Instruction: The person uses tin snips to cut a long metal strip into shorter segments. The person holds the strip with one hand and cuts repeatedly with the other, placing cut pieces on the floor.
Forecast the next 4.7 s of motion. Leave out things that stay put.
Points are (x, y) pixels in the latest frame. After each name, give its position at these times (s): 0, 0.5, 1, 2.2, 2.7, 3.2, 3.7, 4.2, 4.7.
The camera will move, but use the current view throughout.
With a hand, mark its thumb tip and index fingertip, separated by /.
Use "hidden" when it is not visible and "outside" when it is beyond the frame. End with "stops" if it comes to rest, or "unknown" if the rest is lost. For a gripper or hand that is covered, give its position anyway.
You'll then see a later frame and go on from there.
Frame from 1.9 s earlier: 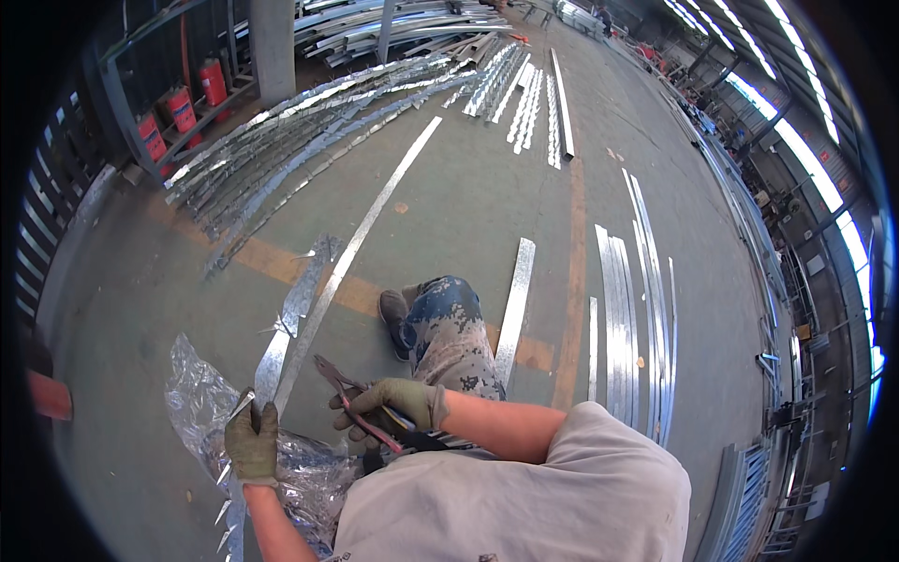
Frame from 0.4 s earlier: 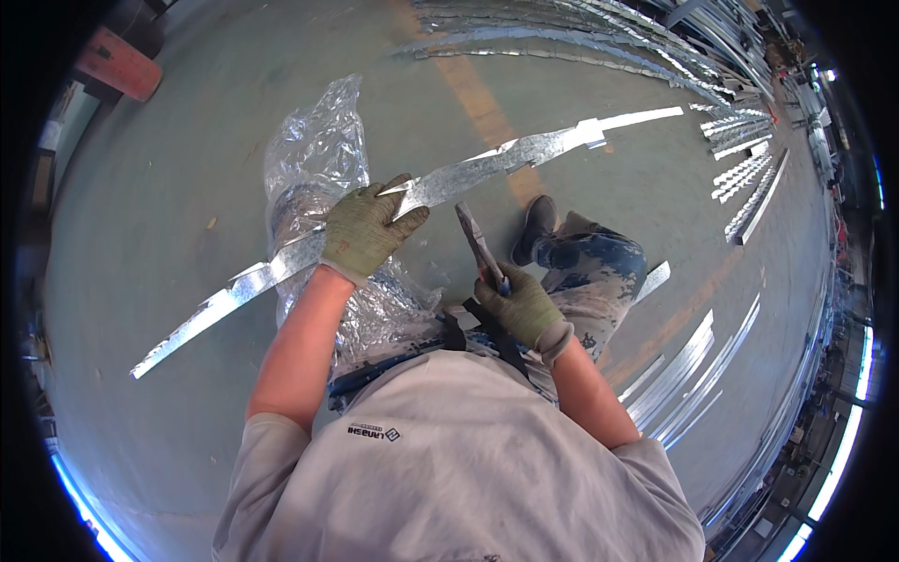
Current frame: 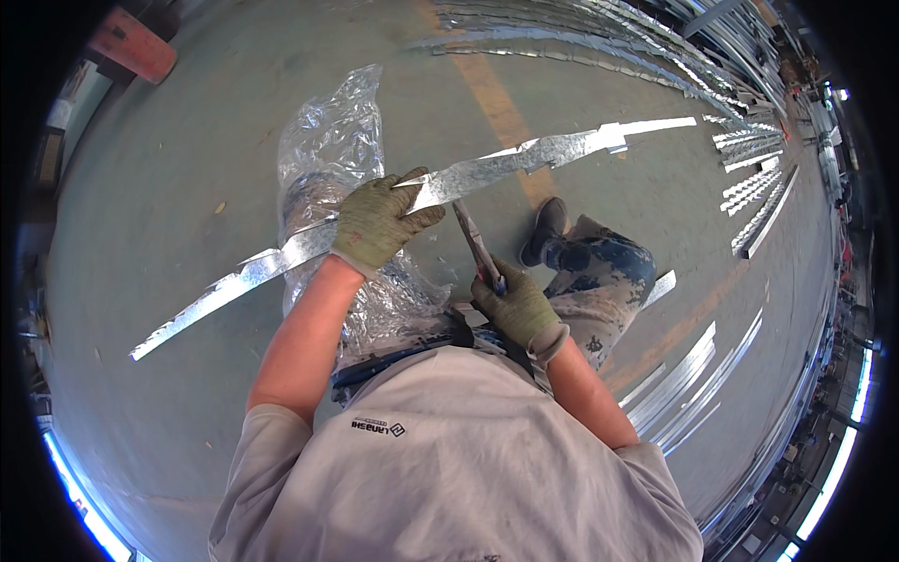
long spiked metal strip: (427, 190) (430, 188) (429, 190) (427, 189) (436, 184) (436, 186) (432, 187) (368, 199) (390, 192)
red-handled snips (pliers): (482, 256) (481, 249) (479, 249) (474, 258) (467, 252) (464, 254) (462, 254) (491, 225) (508, 221)
left hand: (443, 214)/(422, 174) (443, 216)/(422, 184) (427, 209)/(423, 174) (428, 212)/(424, 174) (429, 210)/(428, 165) (428, 208)/(429, 167) (424, 210)/(423, 165) (361, 233)/(326, 193) (381, 227)/(349, 179)
right hand: (473, 287)/(475, 269) (473, 279)/(478, 259) (474, 281)/(474, 263) (465, 295)/(461, 287) (459, 285)/(466, 267) (456, 286)/(461, 270) (452, 285)/(460, 265) (482, 263)/(487, 241) (496, 259)/(502, 243)

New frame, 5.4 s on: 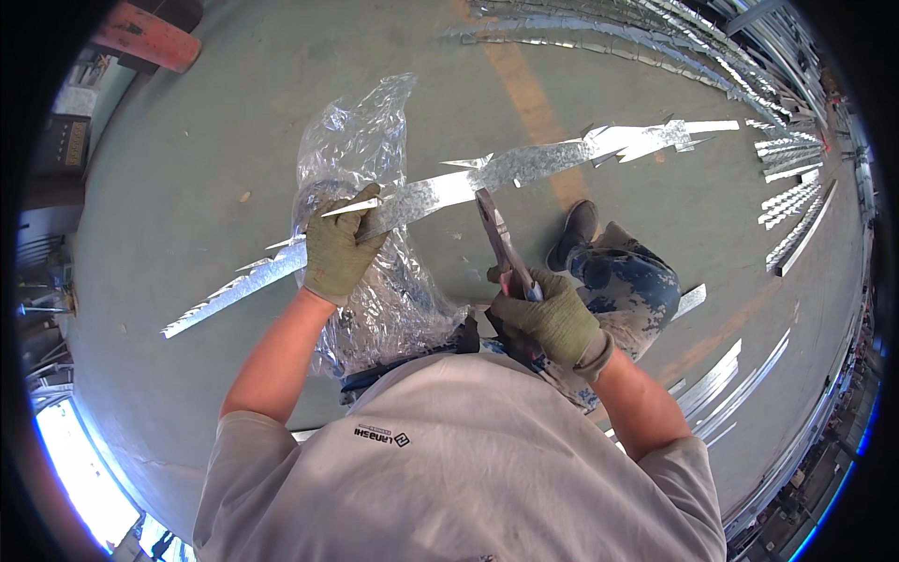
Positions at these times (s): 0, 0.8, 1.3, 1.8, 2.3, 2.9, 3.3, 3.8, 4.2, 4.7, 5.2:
long spiked metal strip: (413, 201) (415, 196) (432, 181) (434, 185) (435, 185) (432, 186) (431, 188) (422, 196) (420, 198) (427, 186) (433, 183)
red-handled snips (pliers): (503, 250) (509, 254) (506, 255) (493, 250) (490, 244) (487, 242) (484, 244) (473, 255) (466, 260) (465, 261) (466, 249)
left hand: (384, 234)/(377, 184) (391, 230)/(383, 188) (425, 205)/(419, 159) (423, 206)/(421, 160) (424, 206)/(422, 159) (420, 210)/(421, 160) (418, 211)/(420, 161) (409, 216)/(417, 169) (405, 213)/(411, 172) (420, 204)/(419, 160) (423, 206)/(420, 162)
right hand: (496, 304)/(490, 288) (512, 300)/(474, 285) (491, 297)/(493, 278) (482, 287)/(492, 276) (478, 277)/(487, 269) (477, 276)/(487, 257) (471, 278)/(480, 256) (464, 301)/(457, 278) (470, 297)/(435, 279) (457, 297)/(456, 280) (454, 283)/(461, 260)

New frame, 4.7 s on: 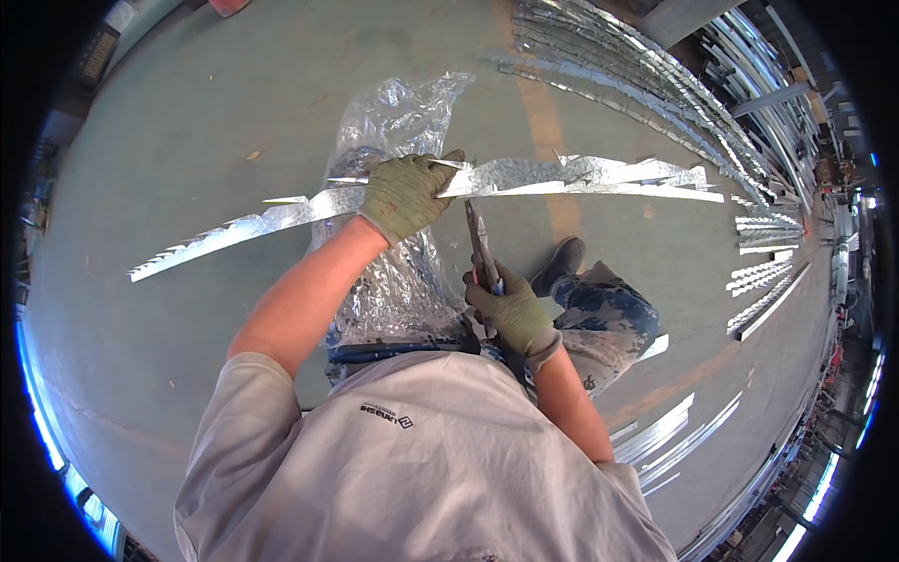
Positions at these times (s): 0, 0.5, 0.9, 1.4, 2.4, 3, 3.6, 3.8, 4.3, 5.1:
long spiked metal strip: (461, 181) (467, 180) (465, 179) (388, 189) (407, 189) (400, 194) (417, 174) (446, 159) (458, 184) (449, 177)
red-handled snips (pliers): (482, 257) (484, 247) (483, 247) (488, 244) (479, 248) (480, 252) (502, 251) (570, 234) (559, 252) (470, 227)
left hand: (450, 195)/(459, 155) (453, 198)/(460, 158) (452, 202)/(458, 159) (368, 208)/(337, 171) (368, 194)/(364, 170) (356, 197)/(351, 178) (379, 192)/(372, 165) (431, 182)/(424, 141) (456, 197)/(453, 148) (453, 196)/(453, 142)
right hand: (469, 289)/(467, 274) (468, 276)/(474, 258) (467, 275)/(476, 263) (471, 274)/(481, 257) (463, 285)/(466, 272) (483, 289)/(447, 272) (509, 286)/(467, 263) (574, 269)/(527, 238) (559, 270)/(529, 249) (462, 246)/(448, 241)

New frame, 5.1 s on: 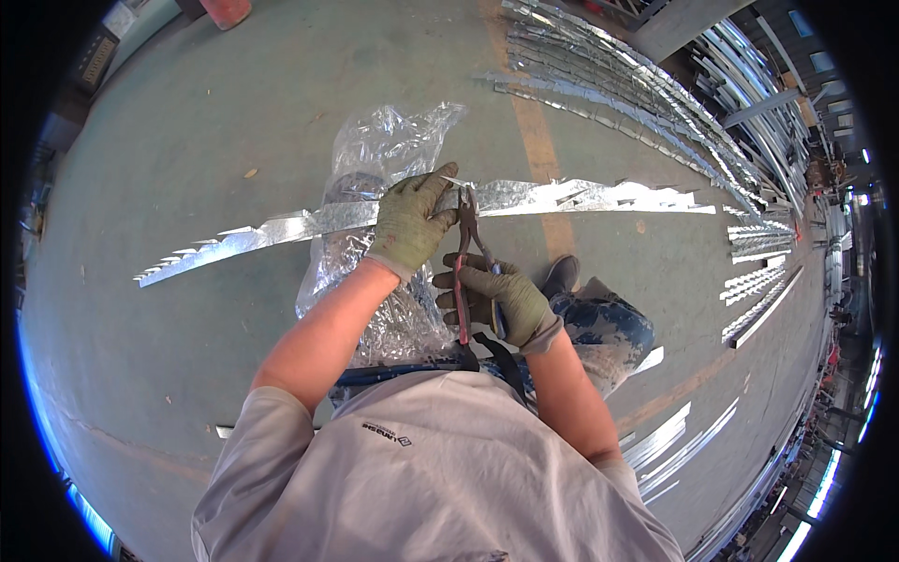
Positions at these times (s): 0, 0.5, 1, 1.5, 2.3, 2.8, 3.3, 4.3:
red-handled snips (pliers): (471, 250) (466, 247) (463, 245) (466, 242) (495, 267) stops
right hand: (463, 269)/(450, 264) (460, 272)/(445, 266) (454, 261)/(437, 257) (457, 265)/(436, 259) (478, 293)/(482, 286) (481, 286)/(486, 283) (488, 287)/(498, 265) (487, 292)/(493, 279)

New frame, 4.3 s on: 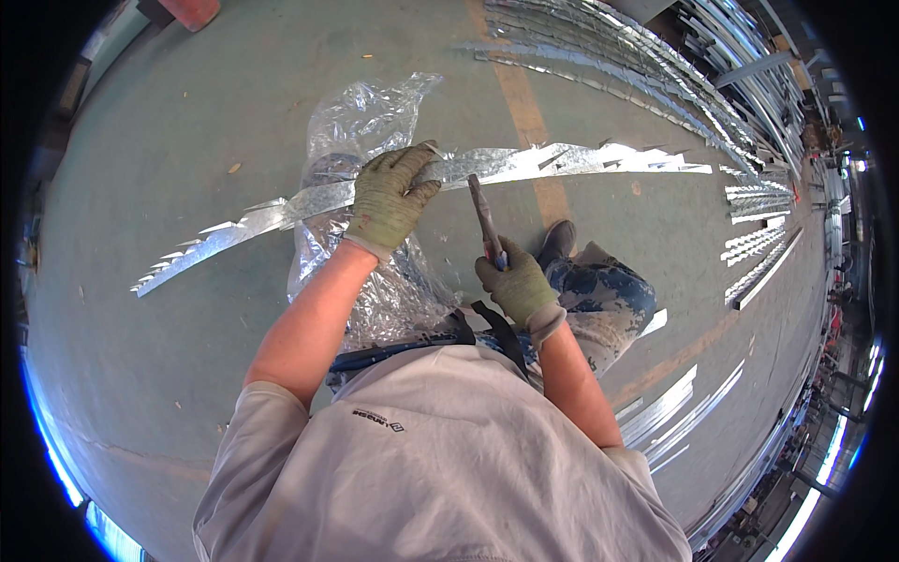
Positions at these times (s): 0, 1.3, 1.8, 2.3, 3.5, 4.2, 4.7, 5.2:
long spiked metal strip: (441, 173) (436, 171) (432, 173) (429, 175) (427, 177) (385, 180) (396, 180) (387, 186)
red-handled snips (pliers): (489, 230) (482, 239) (469, 242) (468, 239) (465, 235) (462, 234) stops
left hand: (433, 187)/(432, 151) (420, 194)/(420, 154) (418, 190)/(422, 144) (420, 192)/(426, 147) (419, 194)/(421, 153) (334, 186)/(296, 162) (365, 180)/(350, 167) (348, 184)/(342, 171)
right hand: (478, 263)/(485, 249) (477, 276)/(455, 264) (460, 276)/(461, 265) (460, 273)/(465, 266) (452, 268)/(458, 261) (449, 267)/(458, 260) (446, 277)/(445, 266) (462, 277)/(437, 267)

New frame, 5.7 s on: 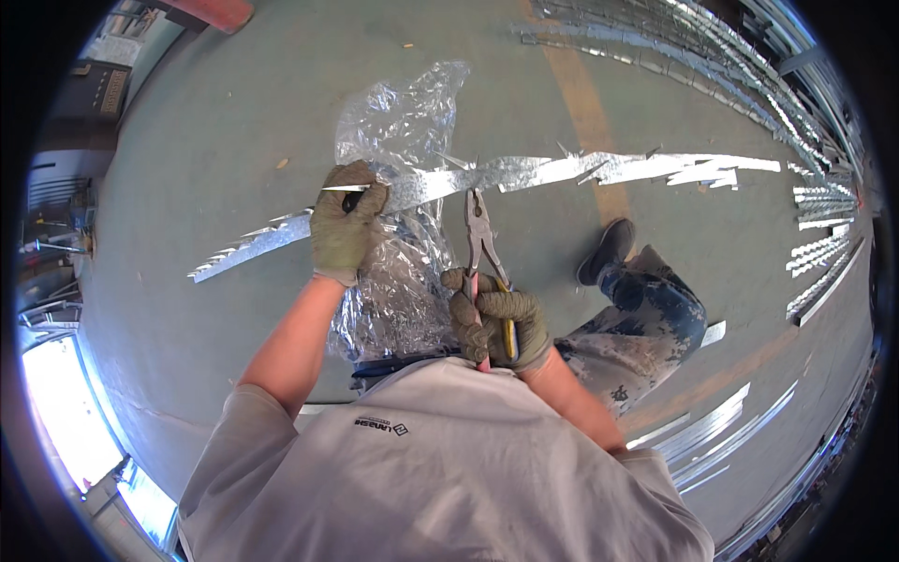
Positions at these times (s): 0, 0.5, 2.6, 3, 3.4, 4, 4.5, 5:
long spiked metal strip: (421, 187) (424, 176) (499, 172) (500, 172) (499, 171) (485, 184) (488, 179) (459, 185)
red-handled snips (pliers): (482, 259) (481, 257) (531, 243) (533, 241) (534, 241) (522, 260) (523, 258) (502, 273)
left hand: (382, 188)/(372, 177) (364, 187)/(365, 172) (495, 175)/(485, 166) (493, 177)/(482, 163) (492, 177)/(477, 164) (475, 182)/(467, 168) (483, 188)/(471, 173) (440, 211)/(436, 163)
right hand: (492, 297)/(449, 278) (481, 290)/(447, 269) (513, 273)/(522, 263) (519, 273)/(528, 264) (520, 279)/(527, 261) (518, 301)/(493, 280) (517, 293)/(496, 275) (486, 304)/(489, 288)

